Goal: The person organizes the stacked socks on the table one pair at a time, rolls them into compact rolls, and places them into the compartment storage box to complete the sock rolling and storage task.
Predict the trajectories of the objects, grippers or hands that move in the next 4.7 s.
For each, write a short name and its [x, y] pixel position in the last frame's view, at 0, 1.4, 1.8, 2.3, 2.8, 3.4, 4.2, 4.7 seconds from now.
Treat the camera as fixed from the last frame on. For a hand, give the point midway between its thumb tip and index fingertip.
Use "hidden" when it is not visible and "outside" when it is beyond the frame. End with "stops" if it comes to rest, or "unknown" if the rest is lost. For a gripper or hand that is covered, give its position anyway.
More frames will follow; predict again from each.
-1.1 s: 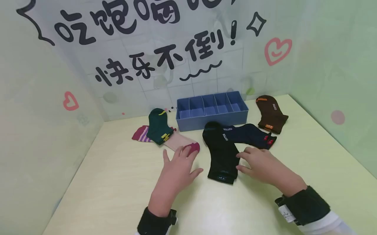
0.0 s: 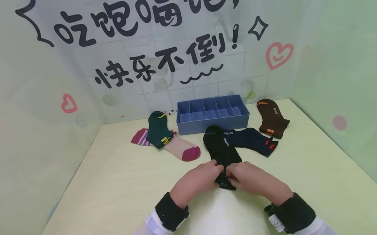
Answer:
black pair of socks: [224, 155] [218, 156] [215, 158] [216, 157] stops

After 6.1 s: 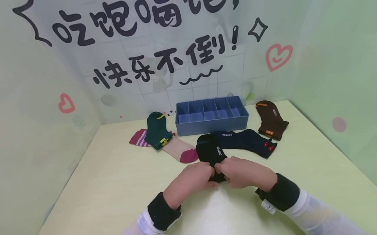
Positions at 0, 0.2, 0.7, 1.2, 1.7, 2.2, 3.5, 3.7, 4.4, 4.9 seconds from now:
left hand: [210, 181] [209, 184] [208, 179] [206, 179] [205, 177] [207, 177] [206, 176] [206, 177] [205, 174] [207, 170]
right hand: [221, 175] [221, 176] [222, 174] [220, 179] [217, 177] [218, 175] [218, 174] [217, 174] [220, 171] [219, 168]

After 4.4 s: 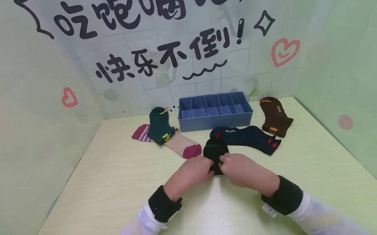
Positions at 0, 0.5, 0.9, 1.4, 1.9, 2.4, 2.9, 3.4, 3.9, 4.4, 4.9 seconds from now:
black pair of socks: [216, 156] [216, 155] [216, 155] [217, 155] [218, 158] [218, 159] [215, 160] [218, 164] [216, 165] [217, 168] [218, 168]
right hand: [223, 168] [222, 165] [221, 161] [221, 159] [223, 160] [220, 169] [220, 165] [220, 167] [221, 170] [221, 173] [221, 167]

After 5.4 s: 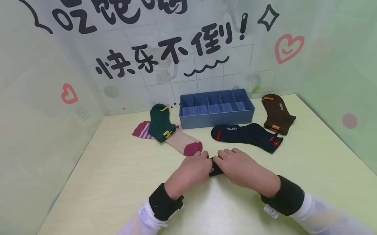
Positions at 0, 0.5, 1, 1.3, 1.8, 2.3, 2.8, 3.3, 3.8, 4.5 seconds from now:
black pair of socks: [216, 167] [216, 169] [220, 170] [221, 172] [222, 172] [222, 173] [221, 173] [221, 173] [238, 111] [238, 100]
left hand: [207, 168] [207, 165] [207, 165] [208, 166] [209, 165] [209, 164] [207, 163] [202, 156] [199, 167] [200, 167]
right hand: [217, 166] [219, 168] [220, 169] [220, 170] [220, 169] [217, 169] [217, 169] [217, 168] [234, 108] [237, 104]

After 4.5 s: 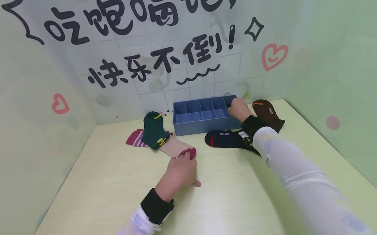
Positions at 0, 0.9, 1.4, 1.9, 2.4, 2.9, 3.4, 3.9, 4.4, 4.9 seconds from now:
green socks with yellow marks: [154, 131] [154, 131] [154, 131] [156, 129] [166, 127] [183, 136] [198, 145] [196, 147] [195, 162] [203, 155]
pink socks with purple stripes: [170, 146] [170, 146] [174, 142] [172, 145] [171, 143] [161, 140] stops
left hand: [194, 173] [195, 174] [175, 154] [164, 153] [163, 135] [179, 132] [197, 144] [197, 140] [188, 133] [197, 138]
right hand: [228, 109] [196, 128] [191, 158] [191, 160] [187, 157] [189, 135] [203, 139] [202, 157] [207, 168] [208, 169]

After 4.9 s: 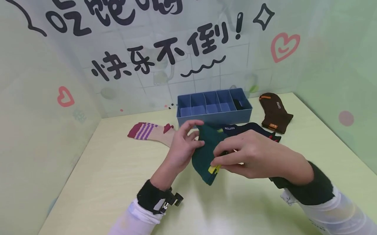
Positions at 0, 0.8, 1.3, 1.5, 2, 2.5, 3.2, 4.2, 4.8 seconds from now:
green socks with yellow marks: [207, 151] [214, 154] [212, 158] [213, 158] [211, 155] [211, 152] stops
left hand: [201, 133] [214, 169] [206, 164] [205, 166] [212, 188] [209, 182] [208, 179] [208, 177] [207, 171]
right hand: [212, 166] [225, 174] [220, 181] [218, 181] [218, 180] [219, 177] [216, 177] [216, 172] [217, 173]

